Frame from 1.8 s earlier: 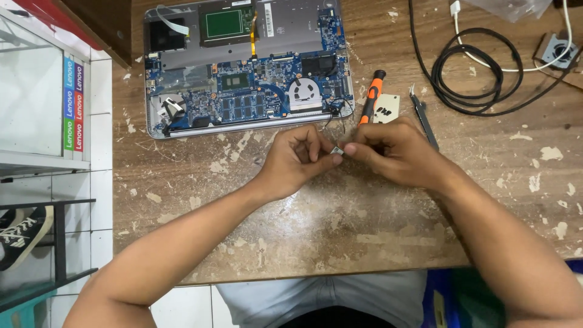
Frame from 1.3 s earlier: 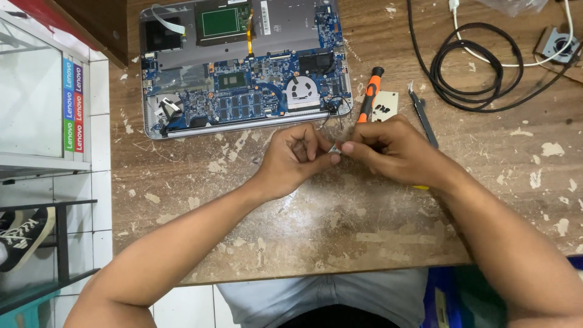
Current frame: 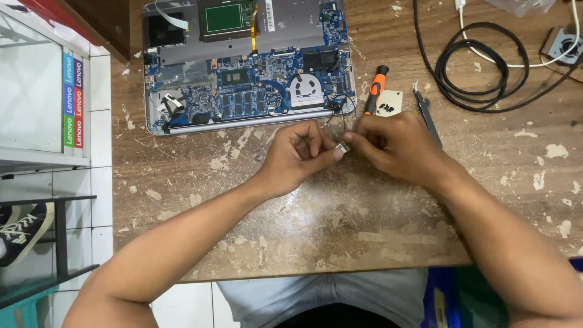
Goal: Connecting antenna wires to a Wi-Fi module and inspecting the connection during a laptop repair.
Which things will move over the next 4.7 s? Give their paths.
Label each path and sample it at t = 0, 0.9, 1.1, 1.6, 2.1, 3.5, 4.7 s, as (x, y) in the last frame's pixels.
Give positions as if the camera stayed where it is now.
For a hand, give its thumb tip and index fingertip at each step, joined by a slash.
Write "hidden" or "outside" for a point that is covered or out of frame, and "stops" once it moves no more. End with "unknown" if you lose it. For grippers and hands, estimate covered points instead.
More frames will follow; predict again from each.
small Wi-Fi module: (342, 148) (343, 153) (342, 154) (341, 145) (341, 143) (334, 138) (335, 141)
yellow-handled precision tool: hidden hidden (419, 189) hidden hidden hidden (408, 184)
left hand: (340, 154)/(315, 155) (340, 153)/(315, 155) (341, 153)/(315, 155) (337, 145)/(318, 141) (335, 143)/(319, 135) (327, 134)/(319, 132) (338, 147)/(329, 145)

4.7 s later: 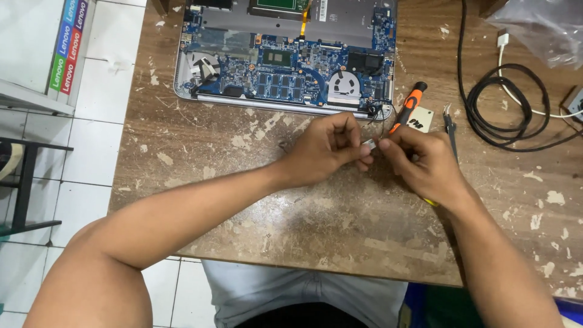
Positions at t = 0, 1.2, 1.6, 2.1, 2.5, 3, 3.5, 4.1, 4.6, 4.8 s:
yellow-handled precision tool: (428, 200) (426, 200) (426, 199) (430, 203) (435, 204) (431, 200) (433, 200) (436, 201) (439, 201) (442, 202)

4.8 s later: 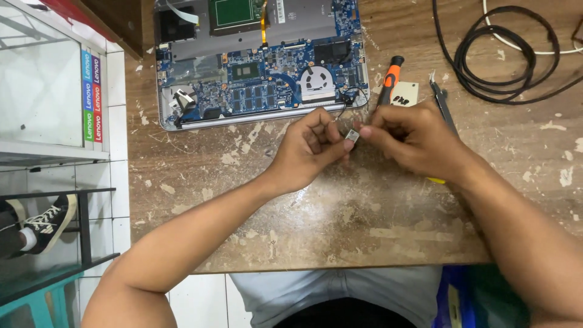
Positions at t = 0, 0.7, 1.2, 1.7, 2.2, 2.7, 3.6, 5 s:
small Wi-Fi module: (352, 136) (349, 135) (349, 134) (348, 139) (349, 141) (347, 140) (353, 147) (350, 147)
yellow-handled precision tool: (435, 179) (432, 182) (423, 178) (424, 178) (433, 178) (442, 179) (428, 174) (419, 173)

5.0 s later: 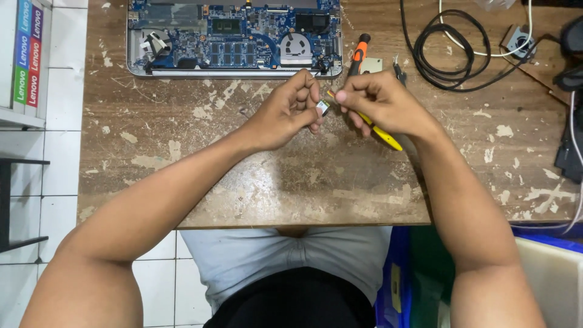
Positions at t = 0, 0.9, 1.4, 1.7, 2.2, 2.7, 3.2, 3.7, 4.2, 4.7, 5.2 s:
small Wi-Fi module: (322, 107) (327, 101) (319, 94) (319, 101) (316, 86) (328, 110) (329, 117) (314, 84) (318, 93) (320, 106) (318, 95)
left hand: (318, 113)/(319, 101) (320, 106)/(332, 81) (320, 99)/(318, 92) (325, 112)/(323, 102) (316, 87)/(316, 87) (328, 117)/(328, 113) (330, 121)/(329, 118) (316, 87)/(316, 84) (322, 97)/(317, 95) (326, 116)/(321, 111) (322, 103)/(318, 100)
right hand: (338, 97)/(341, 114) (352, 76)/(353, 96) (338, 89)/(349, 110) (325, 98)/(339, 114) (332, 91)/(346, 108) (336, 86)/(348, 107) (328, 96)/(341, 112) (334, 89)/(344, 108) (341, 88)/(348, 106) (329, 101)/(337, 118) (335, 98)/(344, 111)

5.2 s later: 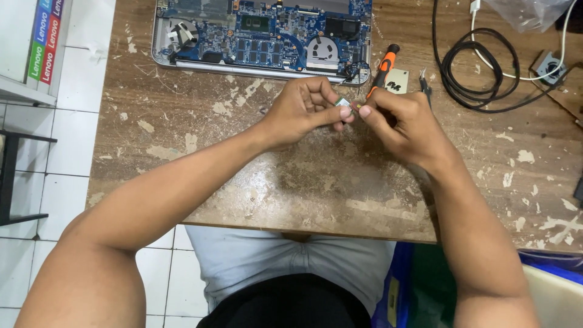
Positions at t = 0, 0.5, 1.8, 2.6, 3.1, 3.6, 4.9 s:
small Wi-Fi module: (343, 105) (342, 103) (339, 95) (349, 123) (347, 112) (342, 99) (346, 122)
yellow-handled precision tool: hidden hidden (355, 106) (350, 111) (365, 96) hidden (385, 131)
small piece of black tape: hidden hidden hidden hidden (364, 108) hidden (326, 95)
left hand: (347, 113)/(342, 109) (346, 113)/(343, 109) (343, 102)/(340, 100) (351, 133)/(348, 127) (350, 122)/(351, 111) (346, 109)/(345, 107) (346, 130)/(346, 138)
right hand: (361, 109)/(368, 123) (362, 105)/(367, 119) (358, 106)/(364, 120) (353, 110)/(356, 122) (373, 94)/(376, 112) (358, 108)/(365, 120) (357, 120)/(363, 129)

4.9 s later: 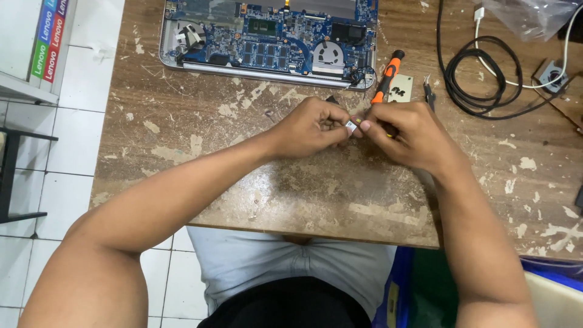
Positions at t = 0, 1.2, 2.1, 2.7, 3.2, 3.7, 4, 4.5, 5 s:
yellow-handled precision tool: (390, 136) hidden hidden (418, 170) stops
left hand: (351, 134)/(351, 142) (343, 124)/(349, 136) (349, 131)/(358, 137) (348, 131)/(351, 141) (346, 127)/(356, 135) (346, 134)/(346, 148) (349, 129)/(355, 138) (345, 125)/(356, 130) (348, 126)/(357, 133)
right hand: (362, 124)/(368, 133) (364, 126)/(368, 134) (371, 109)/(373, 122) (360, 129)/(369, 140) (360, 115)/(366, 129) (363, 122)/(369, 136) (370, 111)/(377, 124) (360, 124)/(368, 135) (369, 110)/(377, 123)

